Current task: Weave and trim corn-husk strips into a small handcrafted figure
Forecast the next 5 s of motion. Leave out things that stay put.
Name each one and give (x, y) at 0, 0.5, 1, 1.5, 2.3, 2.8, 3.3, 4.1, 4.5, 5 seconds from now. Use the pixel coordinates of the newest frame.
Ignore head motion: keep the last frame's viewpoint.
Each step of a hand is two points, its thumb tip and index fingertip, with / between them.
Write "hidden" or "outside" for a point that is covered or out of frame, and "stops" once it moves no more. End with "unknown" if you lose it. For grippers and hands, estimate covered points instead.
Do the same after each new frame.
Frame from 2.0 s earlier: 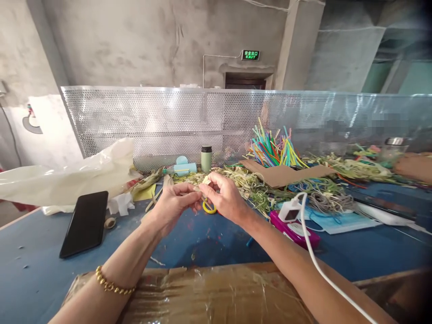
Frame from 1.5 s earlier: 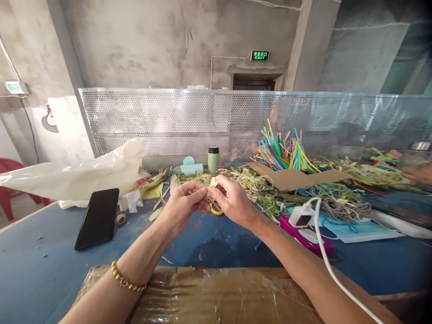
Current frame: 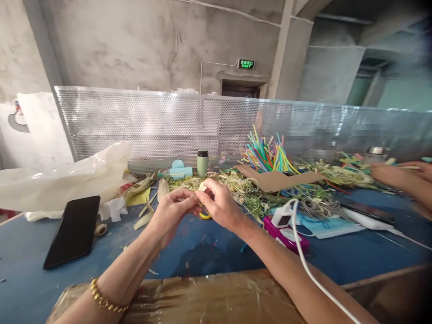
small pale corn-husk figure: (202, 188) (194, 188) (191, 190) (192, 189) (200, 194) (192, 191) (189, 190) (189, 187) stops
thin corn-husk tying strand: hidden hidden (228, 198) (226, 194) (215, 197) (224, 215) (229, 220) (224, 221) (222, 220) (208, 201)
left hand: (203, 199)/(199, 201) (196, 194)/(192, 195) (193, 196)/(189, 197) (193, 196)/(189, 198) (199, 205)/(197, 204) (194, 199)/(190, 199) (191, 195)/(189, 196) stops
right hand: (199, 192)/(205, 199) (214, 178)/(216, 184) (236, 209)/(230, 208) (234, 192)/(233, 194) (209, 192)/(208, 190) (220, 205)/(213, 206) (222, 209)/(219, 211) (218, 208)/(214, 211) (218, 201)/(214, 201) (209, 194)/(209, 191)

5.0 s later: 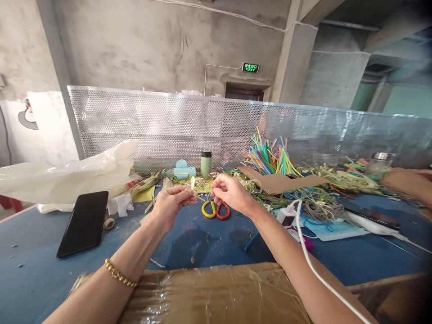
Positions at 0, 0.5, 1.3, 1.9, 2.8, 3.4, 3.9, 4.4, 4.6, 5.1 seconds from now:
small pale corn-husk figure: (193, 184) (202, 188) (203, 189) (204, 193) (207, 187) (205, 190) (207, 187) (207, 188) (204, 188) (206, 198)
thin corn-husk tying strand: (214, 199) (201, 198) hidden hidden hidden hidden hidden hidden hidden (208, 199)
left hand: (196, 190)/(194, 190) (204, 196)/(204, 197) (203, 198)/(204, 198) (207, 198)/(205, 199) (206, 195)/(204, 198) (205, 198)/(204, 198) (206, 195)/(208, 199) (206, 198)/(205, 199) (203, 196)/(202, 197) (202, 210)/(208, 213)
right hand: (215, 191)/(215, 189) (203, 198)/(204, 204) (203, 196)/(202, 201) (204, 195)/(205, 202) (204, 192)/(210, 197) (203, 194)/(213, 199) (205, 191)/(213, 197) (204, 194)/(213, 199) (204, 192)/(209, 196) (210, 192)/(213, 197)

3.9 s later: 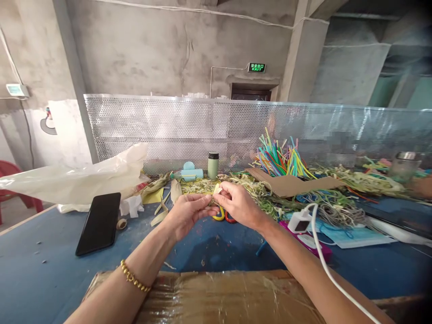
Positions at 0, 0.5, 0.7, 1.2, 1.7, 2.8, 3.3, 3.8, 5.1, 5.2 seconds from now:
small pale corn-husk figure: (217, 191) (216, 192) (213, 192) (215, 201) (208, 189) (209, 194) (210, 191) (208, 194) (216, 190) (216, 190)
thin corn-husk tying strand: hidden hidden hidden (217, 203) (208, 198) (208, 200) (207, 198) hidden hidden hidden
left hand: (216, 198)/(217, 203) (216, 202)/(214, 202) (212, 199)/(211, 200) (212, 214)/(218, 217) (208, 196)/(207, 196) (205, 197)/(207, 202) (206, 197)/(207, 201) (205, 202)/(209, 211) (214, 199)/(213, 202) (215, 199)/(213, 202)
right hand: (215, 195)/(222, 201) (213, 197)/(223, 203) (213, 196)/(219, 200) (219, 195)/(223, 201) (214, 202)/(216, 210) (215, 201)/(218, 211) (218, 202)/(215, 209) (216, 201)/(217, 209) (214, 194)/(217, 199) (214, 194)/(216, 199)

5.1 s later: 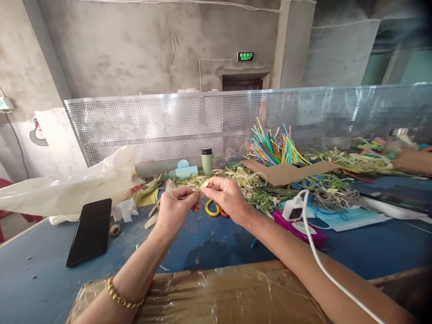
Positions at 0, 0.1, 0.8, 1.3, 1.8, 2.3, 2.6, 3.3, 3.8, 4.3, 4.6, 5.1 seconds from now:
small pale corn-husk figure: (204, 185) (204, 185) (203, 184) (203, 184) (204, 184) (198, 187) (200, 189) (201, 185) (198, 189) (196, 188) (196, 190) (210, 209)
left hand: (203, 195)/(202, 198) (203, 194)/(202, 197) (203, 194)/(202, 196) (203, 195)/(204, 199) (198, 193)/(198, 196) (196, 192)/(196, 195) (196, 199)/(203, 201) (196, 191)/(196, 195) (197, 194)/(198, 195) (194, 194)/(196, 195) (193, 194)/(196, 195) (210, 211)/(213, 220)
right hand: (202, 189)/(205, 195) (202, 190)/(204, 195) (203, 188)/(204, 189) (202, 189)/(203, 193) (202, 192)/(199, 197) (202, 196)/(204, 201) (204, 188)/(206, 194) (199, 194)/(202, 200) (203, 193)/(199, 197) (200, 197)/(199, 203) (203, 197)/(200, 205) (208, 197)/(210, 199)

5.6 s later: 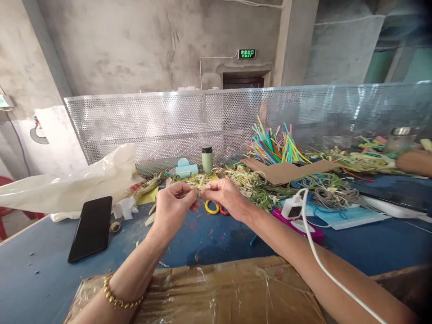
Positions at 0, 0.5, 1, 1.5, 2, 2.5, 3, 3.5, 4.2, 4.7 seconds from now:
small pale corn-husk figure: (200, 190) (195, 193) (201, 193) (204, 188) (195, 194) (196, 187) (203, 181) (201, 182) (208, 181) (209, 186)
left hand: (198, 191)/(196, 195) (192, 194)/(191, 198) (195, 201)/(196, 207) (199, 192)/(197, 196) (192, 193)/(191, 197) (195, 189)/(194, 190) (201, 191)/(201, 192) (202, 191)/(200, 193) (193, 195)/(204, 187) (208, 199)/(211, 198)
right hand: (198, 194)/(207, 201) (201, 198)/(201, 208) (204, 191)/(205, 199) (199, 194)/(208, 200) (200, 200)/(202, 210) (198, 191)/(199, 198) (197, 186)/(202, 190) (197, 189)/(199, 190) (203, 187)/(210, 191) (203, 193)/(211, 198)

